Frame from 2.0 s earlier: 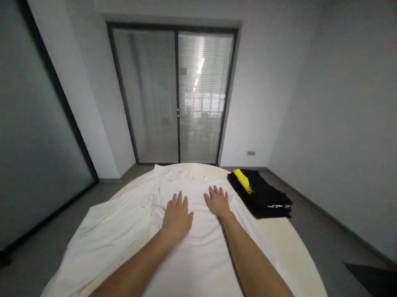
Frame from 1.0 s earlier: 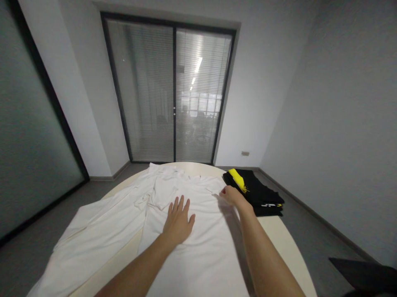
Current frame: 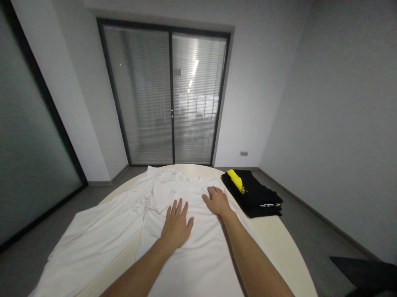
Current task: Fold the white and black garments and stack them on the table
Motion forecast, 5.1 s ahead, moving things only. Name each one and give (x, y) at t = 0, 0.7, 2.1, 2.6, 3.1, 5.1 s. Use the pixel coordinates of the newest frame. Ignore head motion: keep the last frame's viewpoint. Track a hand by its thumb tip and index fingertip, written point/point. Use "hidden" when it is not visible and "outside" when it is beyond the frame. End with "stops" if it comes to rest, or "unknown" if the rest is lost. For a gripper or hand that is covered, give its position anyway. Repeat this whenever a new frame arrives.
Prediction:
white T-shirt: (196, 241) (195, 241) (194, 239) (191, 243) (189, 244) (184, 233)
right hand: (204, 195)/(208, 188) (224, 192)/(223, 190) (222, 194)/(220, 188) (207, 194)/(201, 181) (200, 199)/(199, 192) unknown

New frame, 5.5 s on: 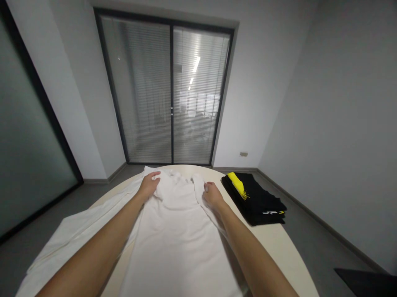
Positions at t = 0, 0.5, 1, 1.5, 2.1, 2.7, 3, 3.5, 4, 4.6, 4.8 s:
white T-shirt: (179, 235) (178, 234) (177, 234) (177, 226) (178, 231) (177, 238) (177, 245) (170, 249) (167, 253) (168, 246) (178, 250)
left hand: (159, 178)/(159, 173) (158, 183)/(157, 174) (159, 186)/(159, 178) (161, 177)/(159, 169) (163, 184)/(163, 178) (218, 260)/(226, 255) (221, 266)/(229, 263) (203, 235)/(209, 217) (203, 235)/(207, 224) (213, 259)/(216, 251) outside
right hand: (207, 192)/(204, 185) (205, 190)/(202, 182) (203, 185)/(203, 181) unknown

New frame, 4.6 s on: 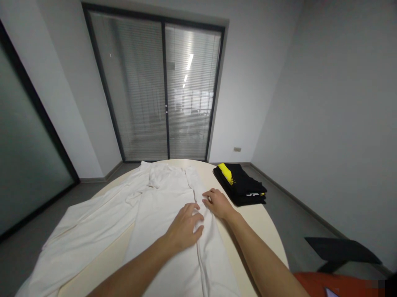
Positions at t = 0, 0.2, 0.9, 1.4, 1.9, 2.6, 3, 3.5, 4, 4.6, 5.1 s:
white T-shirt: (164, 223) (173, 225) (174, 227) (175, 227) (175, 226) (174, 227) (175, 226) (174, 229) (173, 225) (178, 223) (179, 225)
left hand: (202, 229)/(205, 224) (225, 294)/(225, 279) outside outside outside outside outside (165, 186)/(166, 185) (153, 182)/(154, 181) (170, 181)/(177, 176) (169, 198)/(170, 196)
right hand: (204, 200)/(203, 196) (204, 200)/(203, 196) (205, 200)/(203, 196) (207, 199)/(204, 196) (196, 200)/(202, 199) (192, 204)/(191, 199) (192, 206)/(190, 198) (189, 211)/(188, 198) (189, 211)/(189, 197) unknown

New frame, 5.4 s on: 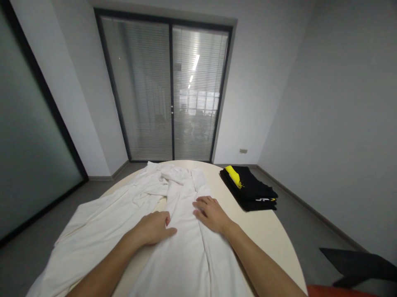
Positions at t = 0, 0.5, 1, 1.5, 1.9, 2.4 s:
white T-shirt: (187, 230) (189, 232) (193, 233) stops
left hand: (173, 229)/(167, 226) (157, 268)/(175, 254) (170, 289)/(185, 275) outside/(165, 271) outside/(179, 293) outside

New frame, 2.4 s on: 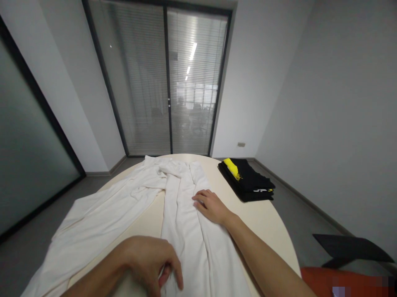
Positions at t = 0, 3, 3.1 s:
left hand: outside/(180, 296) outside outside/(209, 296)

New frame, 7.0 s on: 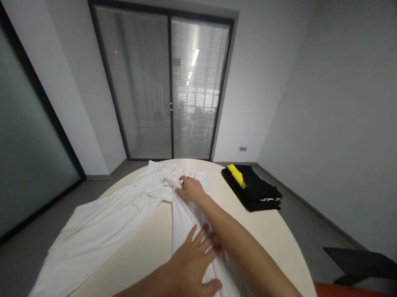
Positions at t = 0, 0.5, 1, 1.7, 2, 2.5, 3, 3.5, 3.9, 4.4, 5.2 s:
white T-shirt: (192, 223) (192, 219) (189, 216) (192, 215) (195, 214) (199, 215) (204, 226) (206, 226) (210, 225) (204, 219) (206, 222)
left hand: (221, 291)/(225, 247) (217, 288)/(223, 244) (212, 261)/(217, 247) (209, 256)/(216, 235) (203, 260)/(209, 228) (205, 263)/(213, 232) (176, 205)/(176, 195) (181, 200)/(181, 188) (202, 257)/(210, 228) (196, 245)/(203, 219) (195, 241)/(200, 214)
right hand: (177, 189)/(180, 181) (183, 173)/(187, 175) (178, 171)/(181, 167) (186, 171)/(191, 172) (191, 171)/(194, 171) (191, 177)/(194, 169) (205, 182)/(207, 177) (207, 183)/(210, 178) (202, 184)/(206, 179) (190, 178)/(189, 173) (195, 177)/(194, 175)

